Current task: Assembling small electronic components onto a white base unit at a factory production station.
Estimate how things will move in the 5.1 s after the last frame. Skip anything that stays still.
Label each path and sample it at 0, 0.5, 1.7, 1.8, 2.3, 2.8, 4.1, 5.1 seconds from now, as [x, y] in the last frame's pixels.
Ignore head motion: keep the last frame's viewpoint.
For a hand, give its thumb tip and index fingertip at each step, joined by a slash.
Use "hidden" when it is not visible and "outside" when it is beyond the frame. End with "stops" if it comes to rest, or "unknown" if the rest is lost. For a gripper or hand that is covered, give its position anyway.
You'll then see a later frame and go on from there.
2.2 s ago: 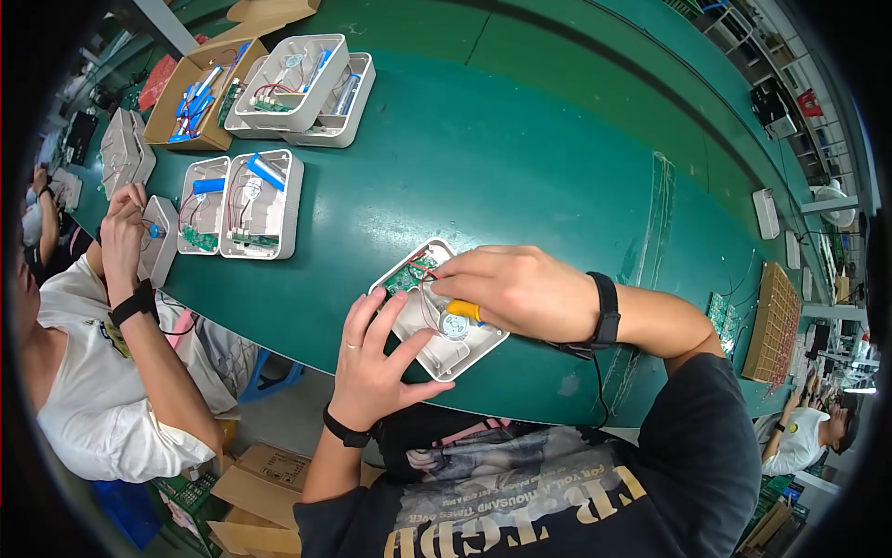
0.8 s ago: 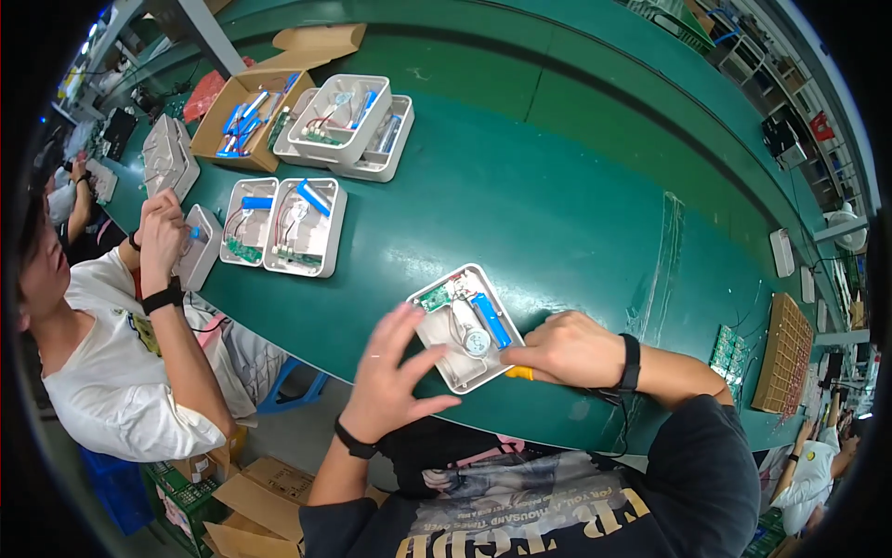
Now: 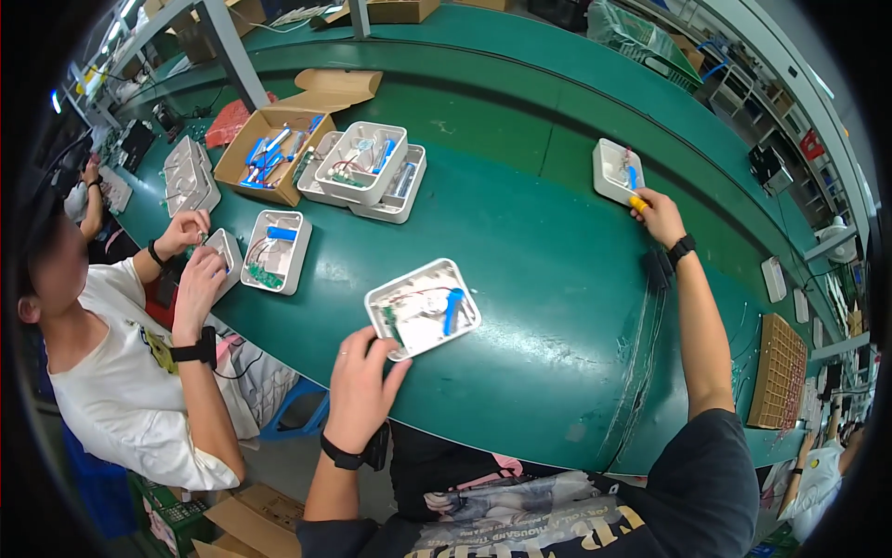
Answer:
white base unit with battery and circuit board: [617, 172] [704, 216] stops
white base unit with battery and circuit board: [422, 308] [444, 326] [446, 333] [445, 331] [454, 348] [458, 359] [468, 343] [470, 348]
left hand: [402, 364]/[389, 343] [407, 343]/[395, 327] [418, 307]/[419, 299] [406, 312]/[398, 293] [422, 354]/[403, 318] [429, 346]/[417, 321] [417, 350]/[412, 349] [439, 324]/[426, 319]
right hand: [635, 204]/[627, 195] [510, 319]/[497, 294] [454, 314]/[442, 305] [457, 309]/[450, 299] [461, 303]/[451, 292] [464, 329]/[456, 318] [492, 319]/[470, 310] [457, 310]/[458, 299]

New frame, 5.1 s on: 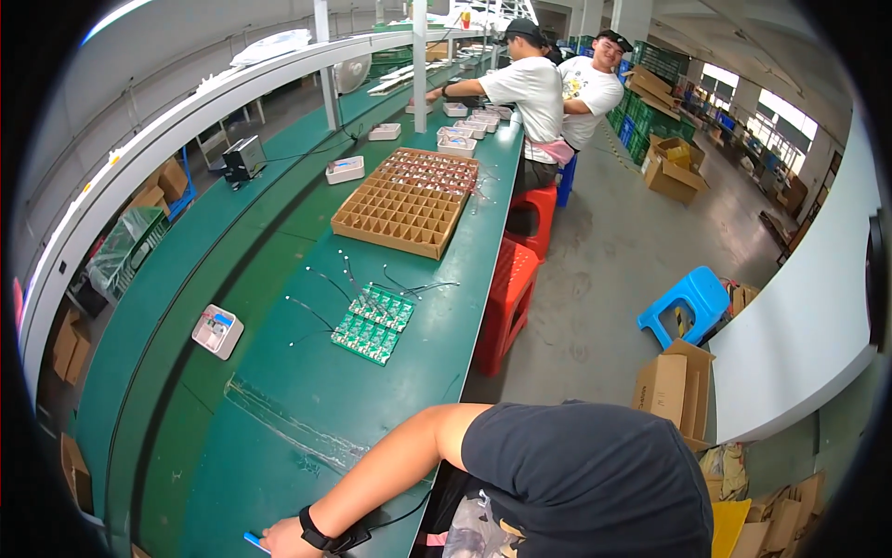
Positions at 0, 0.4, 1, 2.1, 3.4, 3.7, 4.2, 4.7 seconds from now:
white base unit with battery and circuit board: outside outside outside outside outside outside [239, 522] [178, 438]
right hand: outside outside outside outside [312, 557]/outside [342, 547]/[325, 555] [281, 498]/[271, 499] [204, 431]/[192, 426]

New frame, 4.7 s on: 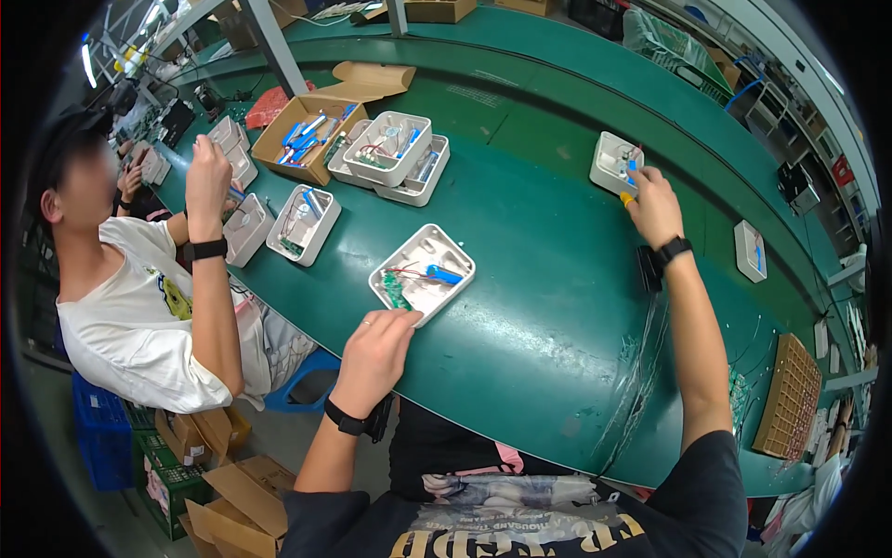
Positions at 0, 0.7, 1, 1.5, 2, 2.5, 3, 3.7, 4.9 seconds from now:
white base unit with battery and circuit board: [421, 275] [426, 279] [428, 276] [435, 285] [450, 296] [446, 296] [448, 300] [454, 299] [449, 311]
left hand: [407, 328]/[412, 314] [385, 305]/[380, 288] [389, 297]/[385, 274] [395, 294]/[396, 269] [415, 296]/[414, 276] [406, 295]/[408, 275] [402, 301]/[405, 286] [416, 302]/[420, 289] [410, 289]/[414, 266]
right hand: [624, 195]/[625, 180] [524, 441]/[523, 434] [477, 326]/[462, 298] [441, 326]/[429, 304] [455, 333]/[439, 310] [459, 339]/[451, 321] [466, 332]/[457, 315] [456, 336]/[457, 321] [458, 242]/[457, 242]

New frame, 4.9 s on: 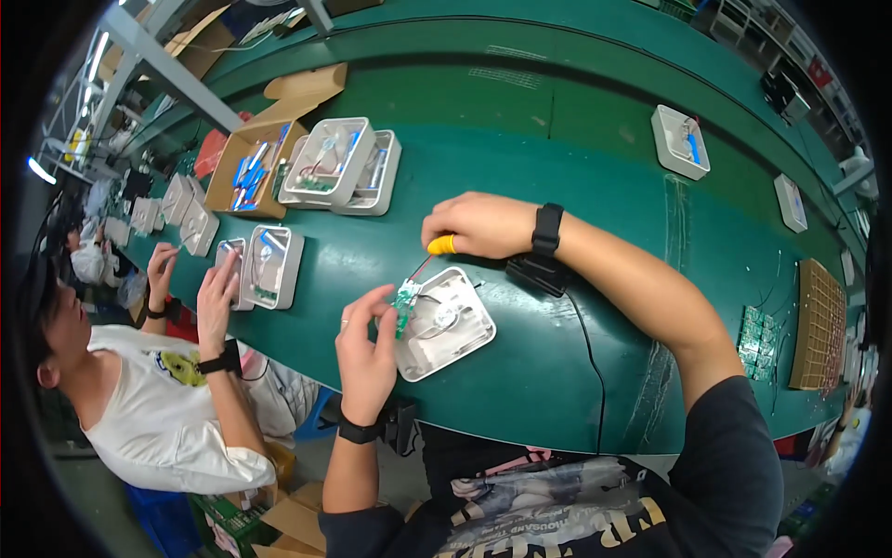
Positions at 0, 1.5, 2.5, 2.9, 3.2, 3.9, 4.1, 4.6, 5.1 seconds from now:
white base unit with battery and circuit board: [440, 325] [448, 355] [454, 357] [456, 357] [443, 343] stops
left hand: [394, 311]/[392, 286] [414, 336]/[397, 300] [420, 340]/[416, 329] [417, 340]/[416, 328] [404, 348]/[401, 338] stops
right hand: [433, 248]/[432, 247] [454, 307]/[440, 304] [458, 314]/[454, 312] [458, 316]/[451, 312] [462, 321]/[448, 310] [473, 352]/[464, 335] [477, 347]/[468, 331] [472, 285]/[450, 272] [460, 298]/[438, 278]

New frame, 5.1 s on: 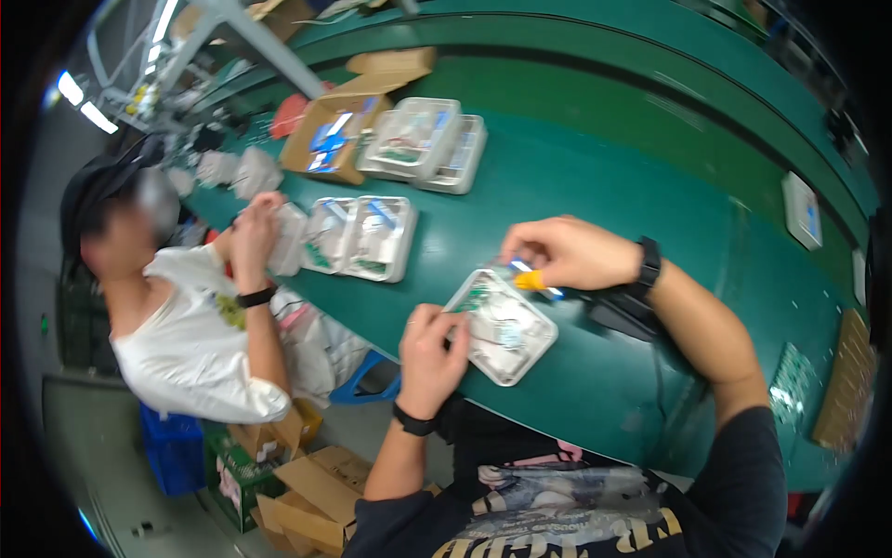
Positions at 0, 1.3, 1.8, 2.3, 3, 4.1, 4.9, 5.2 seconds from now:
white base unit with battery and circuit board: [500, 326] [489, 326] [489, 333] [592, 219] [694, 146] stops
white base unit with battery and circuit board: [381, 239] [381, 239] [381, 239] [381, 239] [473, 287] [495, 289] [499, 301] [521, 319]
right hand: [527, 285]/[509, 264] [524, 308]/[506, 298] [553, 361]/[554, 354] [568, 254]/[574, 253] [550, 229]/[537, 209] [549, 243]/[530, 231] [523, 268]/[516, 259] [522, 273]/[514, 263]

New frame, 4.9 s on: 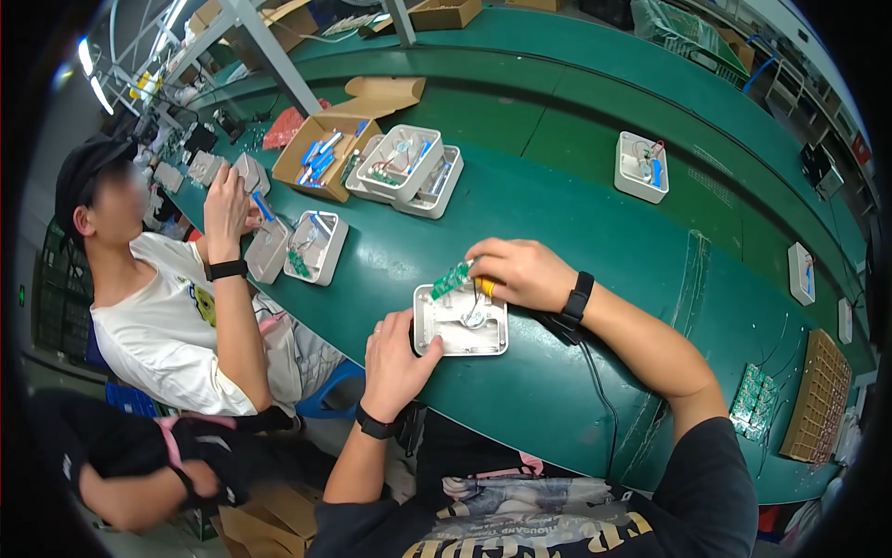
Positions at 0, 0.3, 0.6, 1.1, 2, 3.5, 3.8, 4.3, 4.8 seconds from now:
white base unit with battery and circuit board: [461, 318] [482, 335] [489, 347] [493, 350] [465, 335] stops
left hand: [438, 336]/[419, 308] [451, 335]/[441, 305] [456, 334]/[447, 305] [461, 337]/[456, 330] [433, 332]/[428, 332] [454, 361]/[433, 328] [442, 355]/[432, 327] stops
right hand: [486, 288]/[479, 279] [484, 292]/[477, 283] [488, 314]/[480, 303] [493, 316]/[489, 311] [498, 327]/[484, 313] [507, 300]/[486, 281] [504, 293]/[481, 273] [489, 331]/[467, 315] [499, 312]/[485, 306]

